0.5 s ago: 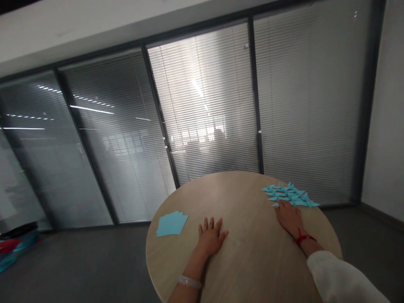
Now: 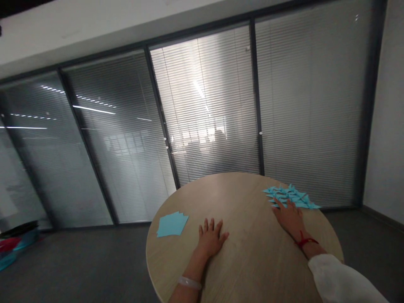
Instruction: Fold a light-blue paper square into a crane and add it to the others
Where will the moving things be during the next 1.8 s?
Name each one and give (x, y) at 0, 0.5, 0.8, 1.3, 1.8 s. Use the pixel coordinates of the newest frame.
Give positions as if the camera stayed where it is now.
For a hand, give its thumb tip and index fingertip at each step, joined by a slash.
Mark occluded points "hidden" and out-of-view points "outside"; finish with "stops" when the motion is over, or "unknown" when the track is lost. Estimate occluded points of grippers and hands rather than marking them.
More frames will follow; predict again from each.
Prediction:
right hand: (274, 208)/(277, 199) (245, 231)/(245, 219) unknown

